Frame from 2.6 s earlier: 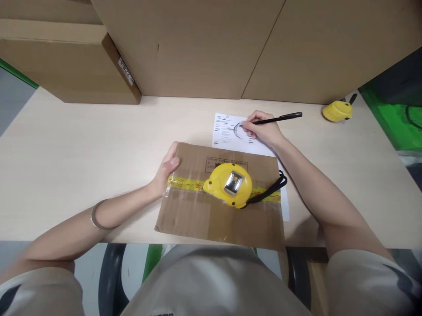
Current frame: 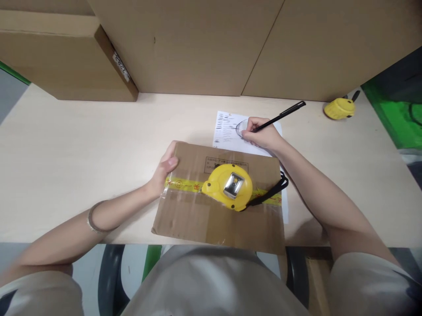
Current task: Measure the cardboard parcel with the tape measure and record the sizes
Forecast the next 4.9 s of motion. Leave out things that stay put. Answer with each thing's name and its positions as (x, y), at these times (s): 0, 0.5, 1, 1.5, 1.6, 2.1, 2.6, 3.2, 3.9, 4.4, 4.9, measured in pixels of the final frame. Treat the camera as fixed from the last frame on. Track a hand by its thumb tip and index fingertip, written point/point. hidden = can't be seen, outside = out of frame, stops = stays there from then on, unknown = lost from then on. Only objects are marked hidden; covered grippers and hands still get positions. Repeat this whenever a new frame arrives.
black pen: (274, 119) (267, 123) (270, 118) stops
right hand: (234, 136)/(250, 134) (228, 138)/(243, 136) (231, 137)/(245, 135) (233, 141)/(246, 136) (232, 139)/(246, 135) (233, 141)/(247, 136) (232, 143)/(247, 137) (228, 142)/(243, 138) (231, 141)/(245, 137) (229, 138)/(243, 136) (229, 134)/(242, 134)

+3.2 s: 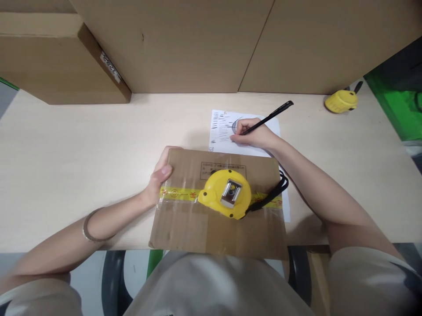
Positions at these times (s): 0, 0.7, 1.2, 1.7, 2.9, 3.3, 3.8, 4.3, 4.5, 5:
yellow tape measure with black strap: (227, 194) (227, 194) (227, 194) (227, 194) (227, 194) (227, 194) (220, 194) (191, 192) (304, 190) (333, 194)
black pen: (264, 121) (266, 118) (264, 120) (265, 118) (247, 108) (244, 131) stops
left hand: (172, 164)/(180, 156) (172, 164)/(181, 157) (172, 163)/(182, 157) (173, 164)/(181, 158) (172, 165)/(181, 158) (171, 169)/(178, 147) (161, 160)/(189, 162) unknown
right hand: (226, 142)/(242, 137) (229, 141)/(243, 136) (226, 138)/(241, 135) (227, 134)/(240, 133) (239, 127)/(252, 132) (255, 123)/(264, 126) (209, 215)/(214, 175) (191, 210)/(172, 182) (284, 205)/(285, 187) (302, 209)/(306, 188)

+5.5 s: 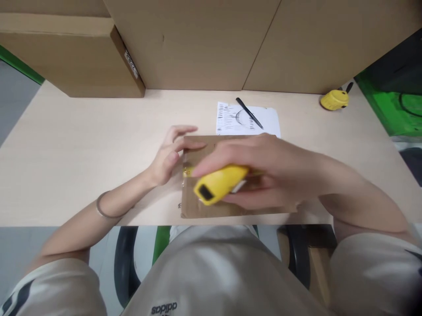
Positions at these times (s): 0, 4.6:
small SF cardboard parcel: (236, 177) (248, 160)
yellow tape measure with black strap: (221, 183) (284, 125)
left hand: (176, 154)/(199, 147) (193, 205)/(168, 120)
right hand: (223, 191)/(193, 184) (254, 148)/(281, 125)

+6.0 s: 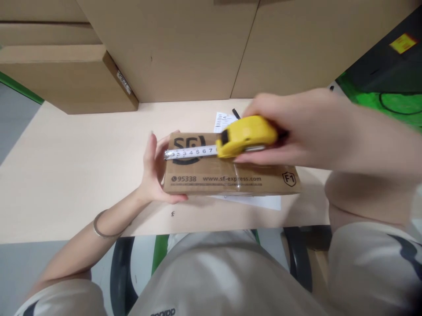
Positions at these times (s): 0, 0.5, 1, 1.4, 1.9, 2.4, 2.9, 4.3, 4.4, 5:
small SF cardboard parcel: (232, 165) (216, 176) (220, 186) (224, 192) stops
yellow tape measure with black strap: (247, 137) hidden (233, 180) (239, 178) stops
black pen: (236, 114) (236, 114) (236, 114) (242, 124) (261, 122) stops
left hand: (183, 210)/(158, 140) (165, 145)/(173, 130) unknown
right hand: (239, 160)/(255, 141) (222, 115)/(230, 65) (235, 148)/(244, 149) (242, 132)/(245, 136) (224, 132)/(235, 131) (224, 134)/(236, 133) (225, 137)/(237, 136) stops

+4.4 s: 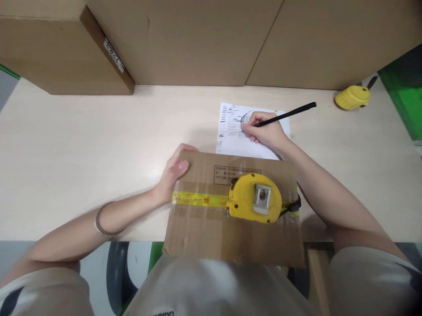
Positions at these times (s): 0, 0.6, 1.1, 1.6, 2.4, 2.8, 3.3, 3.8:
black pen: (280, 117) (281, 118) (283, 116) (283, 116) (285, 116) (284, 116) (283, 115) (257, 123)
left hand: (190, 160)/(195, 157) (189, 160)/(195, 158) (190, 160)/(195, 158) (189, 161)/(195, 158) (190, 160)/(195, 158) (189, 160)/(195, 157) (190, 160)/(195, 157) (182, 153)/(186, 131)
right hand: (237, 129)/(251, 131) (237, 131)/(252, 132) (237, 127)/(253, 130) (240, 129)/(254, 130) (242, 131)/(255, 132) (244, 133)/(255, 133) (242, 134)/(255, 134) (264, 128)/(276, 133)

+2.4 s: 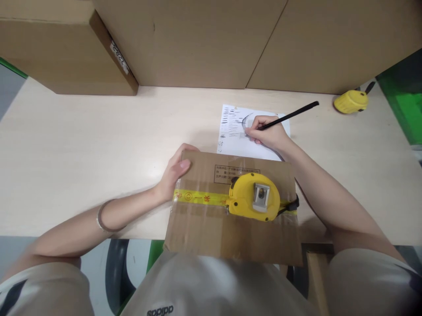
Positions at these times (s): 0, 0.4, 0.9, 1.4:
black pen: (284, 118) (283, 118) (282, 117) (256, 124)
left hand: (191, 159)/(196, 157) (190, 159)/(196, 157) (191, 159)/(196, 157) (183, 152)/(187, 132)
right hand: (242, 133)/(255, 134) (244, 134)/(255, 134) (243, 136)/(255, 135) (264, 130)/(276, 135)

